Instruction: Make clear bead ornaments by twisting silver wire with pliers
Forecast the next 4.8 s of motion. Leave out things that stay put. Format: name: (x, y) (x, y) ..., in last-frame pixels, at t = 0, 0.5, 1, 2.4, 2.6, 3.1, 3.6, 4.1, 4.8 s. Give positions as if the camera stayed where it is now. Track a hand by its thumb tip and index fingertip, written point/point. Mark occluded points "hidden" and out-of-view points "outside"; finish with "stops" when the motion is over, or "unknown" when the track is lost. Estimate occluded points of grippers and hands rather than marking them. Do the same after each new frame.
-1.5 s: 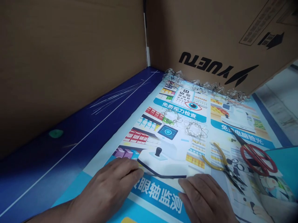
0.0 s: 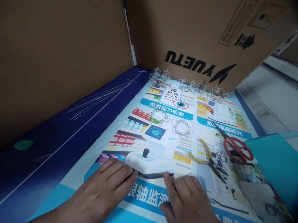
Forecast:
bundle of thin silver wires: (152, 175) (149, 175) (146, 176) (148, 173) (150, 173) (151, 177) (150, 183) (151, 191) outside
left hand: (122, 181)/(140, 178) (125, 175)/(136, 175) (125, 173)/(130, 178) (129, 166)/(130, 173) (130, 167)/(131, 174) (129, 172)/(131, 178) (124, 184)/(130, 189) (130, 191)/(134, 198) outside
right hand: (164, 198)/(164, 174) (161, 200)/(162, 175) (159, 202)/(161, 174) (159, 201)/(160, 174) (159, 201)/(161, 174) outside/(163, 205) outside outside outside

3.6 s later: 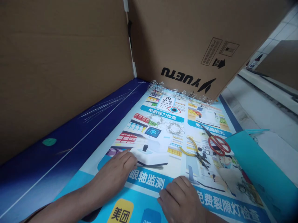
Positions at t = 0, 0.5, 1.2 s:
bundle of thin silver wires: (149, 166) (149, 171) (175, 190)
left hand: (130, 166)/(134, 170) (135, 170)/(138, 175) (167, 187)/(169, 192)
right hand: (161, 194)/(162, 197) (164, 196)/(161, 197) (189, 193)/(181, 187)

